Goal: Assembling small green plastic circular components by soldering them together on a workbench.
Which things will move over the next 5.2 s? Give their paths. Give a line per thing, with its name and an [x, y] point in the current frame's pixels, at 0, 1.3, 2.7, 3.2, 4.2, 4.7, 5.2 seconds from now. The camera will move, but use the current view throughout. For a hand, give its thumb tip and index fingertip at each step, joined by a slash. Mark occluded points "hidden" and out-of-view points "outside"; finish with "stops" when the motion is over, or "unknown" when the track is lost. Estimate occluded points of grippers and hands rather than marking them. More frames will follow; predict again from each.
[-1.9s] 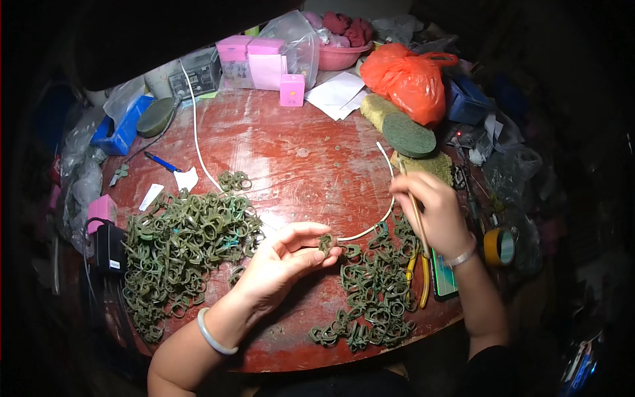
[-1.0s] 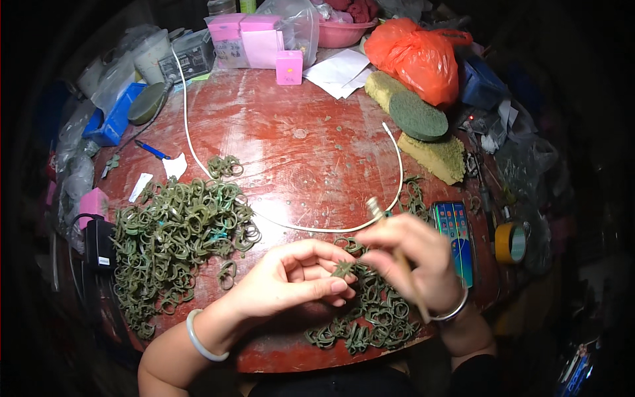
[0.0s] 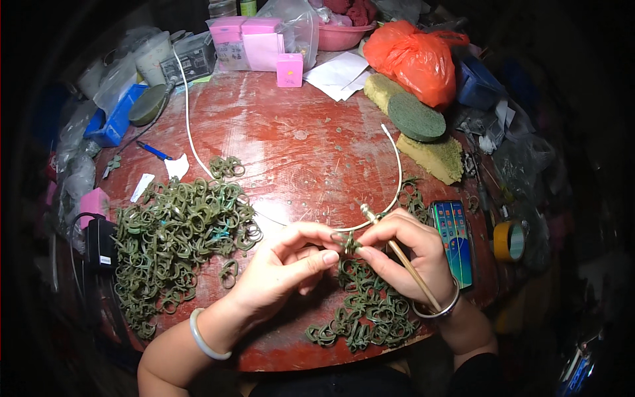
wooden-handled craft knife: [401, 255] [406, 255] [441, 257] [487, 218] [438, 266] [430, 274] [430, 274]
grey-handled soldering iron: [483, 189] [483, 189] [483, 189] [482, 186] [397, 246] [384, 256] [384, 256]
olive green plastic ring: [346, 244] [344, 263] [337, 250] [329, 252] stops
left hand: [332, 256]/[336, 237] [340, 278]/[349, 247] [333, 269]/[340, 238] [324, 269]/[326, 240] [334, 267]/[330, 240] stops
right hand: [364, 251]/[369, 242] [376, 253]/[370, 226] [405, 243]/[397, 235] [484, 204]/[492, 200] [408, 257]/[420, 245] [397, 268]/[409, 256] [396, 268]/[409, 257]

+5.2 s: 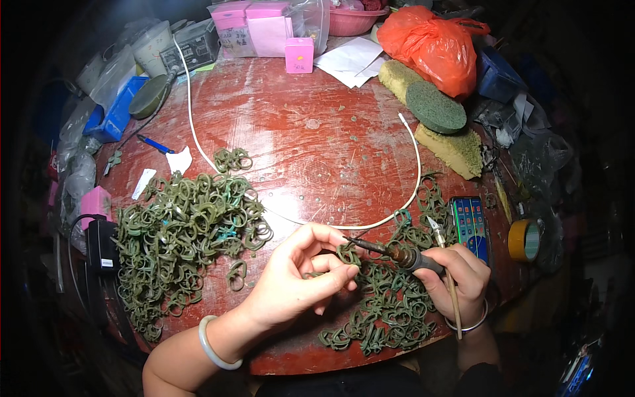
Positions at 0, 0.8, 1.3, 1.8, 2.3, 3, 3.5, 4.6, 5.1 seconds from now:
wooden-handled craft knife: [449, 277] [449, 276] [449, 276] [457, 273] [454, 275] [449, 277] [451, 276] [510, 226] [449, 234]
grey-handled soldering iron: [403, 257] [403, 257] [403, 257] [415, 253] [410, 254] [404, 256] [407, 256] [500, 179] [504, 187]
olive green plastic ring: [311, 276] [311, 276] [313, 275] [316, 269] [318, 269] [320, 271] [318, 271] [311, 268] [316, 262]
olive green plastic ring: [348, 255] [348, 255] [347, 255] [346, 250] [346, 249] [347, 252] [347, 252] [342, 250] [333, 249]
left hand: [352, 271]/[342, 242] [351, 272]/[342, 242] [350, 273]/[342, 241] [351, 269]/[343, 240] [353, 266]/[343, 242] [353, 270]/[344, 243] [354, 268]/[346, 239] [345, 270]/[340, 237] [334, 262]/[336, 240]

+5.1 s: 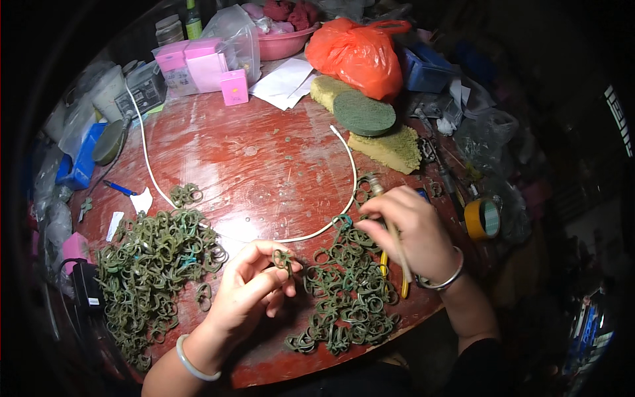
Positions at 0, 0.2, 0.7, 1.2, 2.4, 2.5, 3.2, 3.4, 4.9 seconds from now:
wooden-handled craft knife: [392, 229] [362, 232] [351, 256] [372, 252] [454, 205] [455, 210] [438, 209] [444, 212] [397, 273]
grey-handled soldering iron: [444, 177] [444, 177] [444, 177] [444, 177] [444, 173] [451, 166] [416, 157] [420, 159] [351, 258]
teal plastic ring: [343, 222] [335, 235] [313, 266] [305, 267] [288, 261] [287, 262] [289, 259] stops
left hand: [284, 273]/[284, 253] [289, 275]/[289, 252] [296, 276]/[298, 254] [301, 287]/[299, 258] [291, 276]/[285, 247] [292, 276]/[286, 246] [292, 274]/[286, 247] [291, 273]/[284, 246] [295, 277]/[285, 251]
right hand: [370, 222]/[375, 212] [342, 228]/[347, 220] [321, 257]/[320, 249] [385, 246]/[334, 223] [451, 185]/[458, 182] [455, 179]/[460, 172] [428, 175]/[431, 170] [431, 175]/[433, 169] [361, 270]/[371, 252]

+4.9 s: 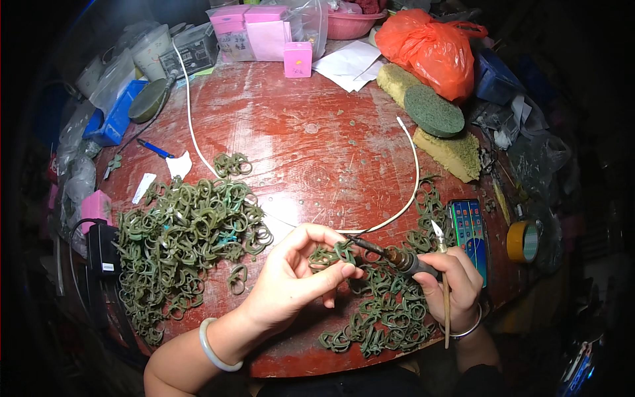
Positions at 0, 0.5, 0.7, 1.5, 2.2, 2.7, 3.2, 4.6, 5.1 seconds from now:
wooden-handled craft knife: [446, 283] [500, 284] [492, 297] [480, 291] [482, 292] [479, 292] hidden [512, 210] [451, 200]
grey-handled soldering iron: [401, 259] [448, 260] [439, 273] [428, 271] [430, 271] [427, 271] hidden [501, 177] [506, 196]
teal plastic ring: [343, 251] [347, 250] [350, 254] [354, 258] [355, 258] [355, 258] [354, 258] [337, 251] [317, 265]
left hand: [345, 272]/[338, 243] [345, 267]/[345, 242] [350, 270]/[346, 244] [355, 279]/[353, 256] [355, 279]/[352, 256] unknown
right hand: [410, 274]/[425, 257] [458, 277]/[479, 255] [450, 289]/[469, 268] [438, 287]/[458, 266] stops

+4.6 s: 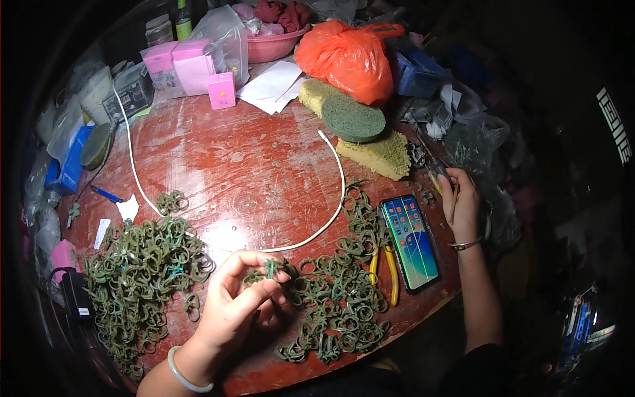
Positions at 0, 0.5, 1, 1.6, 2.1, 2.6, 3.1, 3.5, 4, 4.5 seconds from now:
wooden-handled craft knife: [454, 196] [382, 200] [324, 288] [373, 285] [363, 294] [380, 263] [354, 268] [360, 276] [369, 301] [368, 305]
grey-handled soldering iron: [437, 167] [436, 184] stops
teal plastic ring: [272, 268] [257, 284] [265, 289] [254, 278] [257, 281] [251, 278] [259, 282] [263, 286] stops
olive green plastic ring: [357, 186] [358, 181] [327, 215] [279, 268] [283, 272] [265, 268] [261, 275] [266, 281] [261, 281] [261, 284]
olive green plastic ring: hidden hidden hidden hidden hidden hidden [306, 272] [296, 277] stops
left hand: [271, 283]/[269, 264] [280, 284]/[282, 263] [297, 297]/[300, 276] [284, 285]/[282, 261] [290, 291]/[284, 265] [278, 288]/[277, 261] [293, 292]/[284, 263] [297, 297]/[289, 272] [295, 294]/[285, 270] [296, 292]/[285, 268]
right hand: [443, 177]/[449, 172] [374, 180]/[372, 172] [312, 293]/[296, 274] [334, 277]/[321, 259] [321, 282]/[306, 271] [333, 255]/[325, 239] [312, 265]/[320, 262] [321, 269]/[317, 257] [321, 289]/[309, 273] [318, 286]/[305, 270]

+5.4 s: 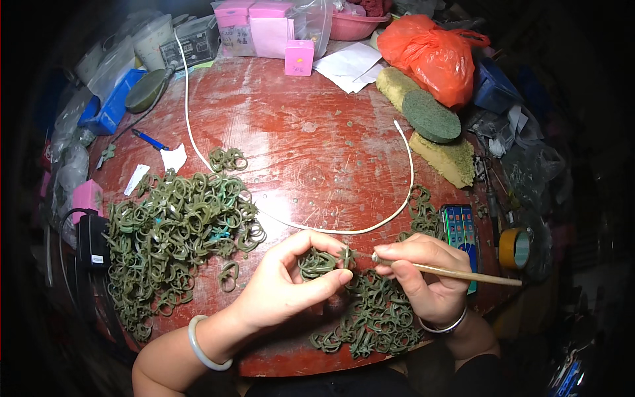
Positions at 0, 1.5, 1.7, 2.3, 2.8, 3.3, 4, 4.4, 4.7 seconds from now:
wooden-handled craft knife: [443, 272] [425, 214] [431, 231] [444, 261] [414, 305] [414, 306] [428, 278] [429, 281] [432, 272]
teal plastic ring: [314, 264] [216, 222] stops
olive green plastic ring: hidden [417, 199] [417, 197] [345, 261] stops
left hand: [345, 280]/[342, 256] [332, 269]/[333, 261] [336, 271]/[337, 252] [340, 283]/[348, 246] [345, 278]/[343, 243] [349, 279]/[344, 247] [345, 280]/[345, 246] stops
right hand: [386, 266]/[382, 249] [421, 207]/[420, 193] [416, 213]/[421, 204] [434, 261]/[399, 229] [379, 294]/[368, 272] [373, 294]/[366, 269] [382, 279]/[374, 258] [393, 278]/[375, 262] [392, 271]/[378, 258]

